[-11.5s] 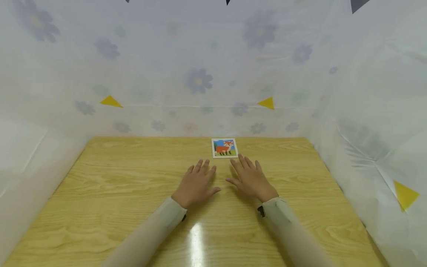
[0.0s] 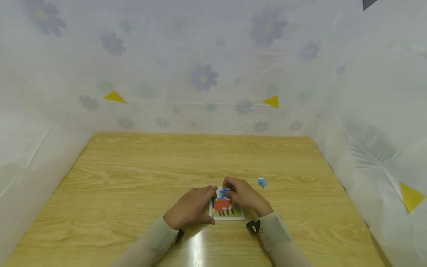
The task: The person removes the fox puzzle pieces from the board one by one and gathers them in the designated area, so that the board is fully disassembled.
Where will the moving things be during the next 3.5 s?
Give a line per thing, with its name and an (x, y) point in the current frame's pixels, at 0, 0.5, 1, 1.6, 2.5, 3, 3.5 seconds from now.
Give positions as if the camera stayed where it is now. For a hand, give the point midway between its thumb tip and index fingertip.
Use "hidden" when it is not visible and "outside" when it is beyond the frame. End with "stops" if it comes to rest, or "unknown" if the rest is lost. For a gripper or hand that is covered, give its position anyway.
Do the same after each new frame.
blue sky puzzle piece with orange tip: (225, 193) (234, 184) (261, 179) (276, 181) stops
right hand: (227, 192) (234, 182) (262, 176) (278, 180) (276, 179) (258, 179) (239, 184)

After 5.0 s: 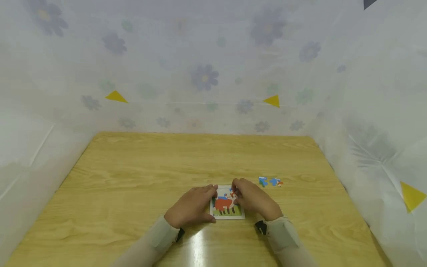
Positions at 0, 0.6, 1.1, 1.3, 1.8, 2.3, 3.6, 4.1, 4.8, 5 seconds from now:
fox head corner puzzle piece: (233, 194) (234, 191) (234, 191) (234, 191) (234, 190) (243, 187) (289, 179) stops
left hand: (218, 208) (228, 209) stops
right hand: (235, 197) (235, 195) (235, 195) (235, 194) (235, 189) (244, 189) (290, 177) (293, 180) (289, 179) (280, 178)

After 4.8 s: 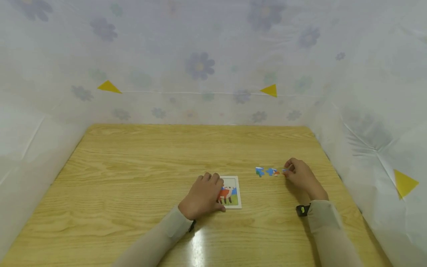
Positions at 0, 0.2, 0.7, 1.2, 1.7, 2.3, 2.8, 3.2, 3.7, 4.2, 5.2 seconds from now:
dark green and orange puzzle piece: hidden (217, 193) (217, 193) (217, 193) (217, 193) (216, 193) (216, 193) (220, 186) (246, 177) (263, 184) (261, 182)
left hand: (225, 200) (226, 199) (218, 196) (211, 194) (211, 194) unknown
right hand: (286, 170) (276, 169) (251, 170) (219, 185) (216, 192) (217, 191) (218, 192) (221, 187) (246, 177) (265, 182) (263, 182)

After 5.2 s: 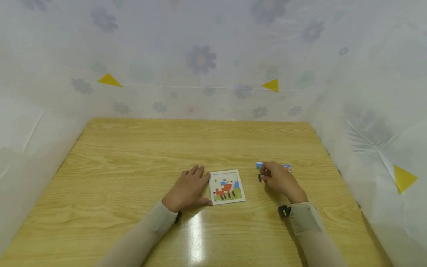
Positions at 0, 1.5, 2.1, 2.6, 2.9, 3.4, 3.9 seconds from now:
orange and blue fox body puzzle piece: (226, 186) (226, 186) (225, 186) (226, 185) (226, 185) (230, 183) (272, 179)
left hand: (213, 189) (213, 191) (217, 204) stops
right hand: (264, 177) (227, 185) (229, 186) (229, 185) (230, 184) (235, 180) (276, 177)

